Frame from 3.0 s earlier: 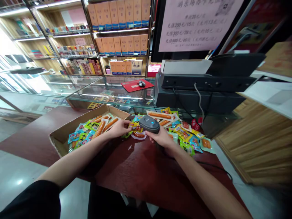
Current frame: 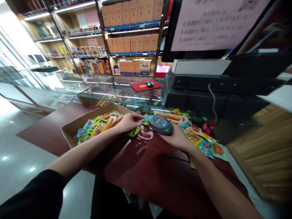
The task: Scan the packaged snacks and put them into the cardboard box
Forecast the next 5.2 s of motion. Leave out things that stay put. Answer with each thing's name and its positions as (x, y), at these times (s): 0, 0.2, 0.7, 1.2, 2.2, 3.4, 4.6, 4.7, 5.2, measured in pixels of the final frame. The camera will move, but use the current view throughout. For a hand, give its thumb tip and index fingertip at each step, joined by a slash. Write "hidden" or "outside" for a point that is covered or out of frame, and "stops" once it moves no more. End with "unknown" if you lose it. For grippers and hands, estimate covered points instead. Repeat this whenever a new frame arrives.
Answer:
gray barcode scanner: (161, 125) (162, 124) (162, 124) (165, 122) (163, 123) (160, 125) (167, 121) (166, 122) (164, 122)
curved sausage in red packet: (146, 134) (149, 134) (146, 134) (146, 120) (142, 114) (83, 131) stops
blue snack packet: (147, 119) (147, 119) (147, 119) (147, 119) (147, 119) (147, 119) (148, 124) (149, 123) (145, 113)
left hand: (143, 123)/(143, 120) (150, 138)/(150, 132) (141, 138)/(144, 135) (146, 121)/(146, 120) (145, 118)/(144, 113) (93, 113)/(92, 110) (150, 128)/(150, 121) (151, 127)/(149, 122) (145, 111)/(140, 108)
right hand: (158, 133)/(156, 127) (160, 132)/(158, 124) (159, 133)/(157, 127) (162, 130)/(160, 123) (161, 131)/(159, 124) (157, 133)/(156, 127) (164, 128)/(162, 123) (163, 129)/(161, 122) (162, 129)/(160, 123)

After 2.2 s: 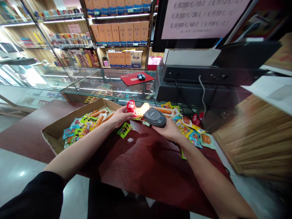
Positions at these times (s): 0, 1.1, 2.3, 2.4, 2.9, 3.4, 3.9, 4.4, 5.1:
curved sausage in red packet: (134, 109) (68, 132) stops
blue snack packet: (139, 114) (139, 114) (140, 119) (141, 119) (137, 108) (139, 110) (133, 106) (95, 123) (95, 123)
left hand: (136, 114)/(135, 108) (77, 112)/(76, 109) (142, 123)/(142, 116) (144, 122)/(142, 117) (136, 106)/(131, 104) (138, 109)/(134, 106) (132, 104)/(126, 102) (85, 103)/(84, 102) (147, 118)/(144, 115)

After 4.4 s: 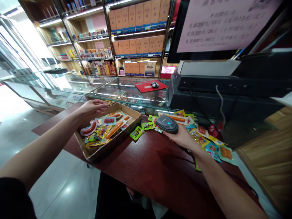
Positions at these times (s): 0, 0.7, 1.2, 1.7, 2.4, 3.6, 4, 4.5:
gray barcode scanner: (167, 124) (169, 122) (169, 123) (169, 123) (168, 124) (168, 125) (177, 119) (178, 119)
green snack packet: (148, 126) (148, 126) (150, 129) (155, 115) (153, 114) hidden (98, 124) (98, 124)
left hand: (107, 105)/(106, 105) (159, 123)/(156, 121) (150, 129)/(152, 122) (153, 115)/(149, 113) (151, 114)/(149, 113) (125, 117)/(124, 114) (158, 120)/(156, 117) (156, 133)/(159, 125)
right hand: (164, 132)/(162, 127) (167, 130)/(165, 125) (166, 131)/(165, 126) (166, 131)/(164, 125) (166, 131)/(164, 125) (165, 132)/(162, 126) (173, 127)/(172, 121) (174, 127)/(172, 123)

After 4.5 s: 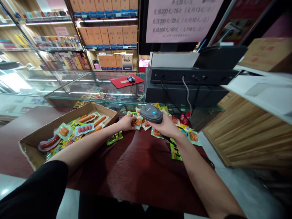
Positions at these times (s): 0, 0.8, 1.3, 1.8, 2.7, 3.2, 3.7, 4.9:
gray barcode scanner: (151, 114) (146, 118) (144, 120) (144, 120) (141, 122) (149, 117) (149, 115) (136, 128)
small yellow snack packet: (134, 122) (125, 113) (127, 112) (128, 112) (69, 143) (69, 143) (69, 143) hidden
green snack packet: (139, 123) (139, 123) (139, 123) (139, 123) (139, 123) (139, 123) hidden (115, 118)
left hand: (135, 129)/(137, 121) (127, 116)/(129, 111) (128, 110)/(123, 108) (127, 111)/(123, 109) (61, 107)/(60, 107) (136, 121)/(134, 116) unknown
right hand: (148, 123)/(146, 119) (144, 126)/(142, 121) (143, 128)/(139, 119) (143, 128)/(140, 120) (140, 130)/(137, 124) (146, 125)/(144, 120) (147, 125)/(145, 120) (136, 137)/(134, 131)

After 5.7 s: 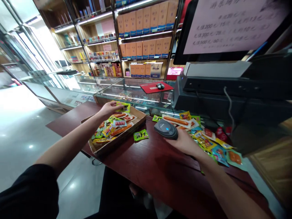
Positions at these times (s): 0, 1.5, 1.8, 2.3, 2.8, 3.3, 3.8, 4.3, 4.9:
gray barcode scanner: (166, 130) (181, 121) (174, 124) (165, 130) (165, 130) (165, 130) (166, 129) (169, 127) (171, 126)
green snack packet: (157, 119) (160, 118) (150, 115) (146, 117) (147, 118) (118, 113) (117, 116) (117, 119) (117, 119)
green snack packet: (141, 135) (141, 135) (141, 135) (141, 135) (141, 135) (141, 135) (141, 135) (142, 137) (153, 118)
left hand: (125, 106)/(122, 105) (159, 123)/(158, 118) (150, 116)/(148, 114) (146, 118)/(145, 116) (146, 119)/(145, 116) (117, 108)/(115, 107) (139, 118)/(137, 115) (142, 136)/(147, 136) (153, 120)/(151, 117)
right hand: (165, 138)/(162, 132) (177, 130)/(175, 125) (172, 133)/(168, 126) (164, 139)/(162, 132) (164, 139)/(162, 132) (164, 140)/(161, 132) (165, 139)/(163, 131) (167, 136)/(164, 128) (167, 136)/(165, 127)

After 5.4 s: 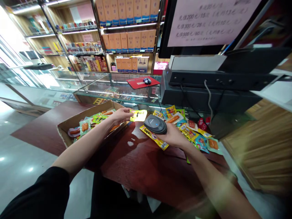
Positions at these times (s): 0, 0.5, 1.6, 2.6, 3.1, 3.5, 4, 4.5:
gray barcode scanner: (155, 125) (156, 125) (162, 120) (160, 121) (160, 121) (161, 121) (160, 127) (219, 149)
green snack packet: (139, 116) (131, 110) (103, 122) stops
long yellow sausage packet: (154, 137) (154, 137) (155, 137) (141, 124) (141, 125) (142, 123) (93, 124) (89, 125)
left hand: (137, 115)/(135, 112) (128, 110)/(126, 108) (150, 131)/(150, 127) (145, 128)/(142, 121) (144, 129)/(142, 122) (145, 127)/(142, 121) (93, 107)/(94, 103) (162, 129)/(162, 126)
right hand: (154, 133)/(153, 128) (154, 135)/(152, 127) (160, 130)/(158, 123) (159, 131)/(156, 123) (159, 130)/(156, 124) (158, 130)/(156, 124) (160, 138)/(158, 131) (208, 158)/(210, 147)

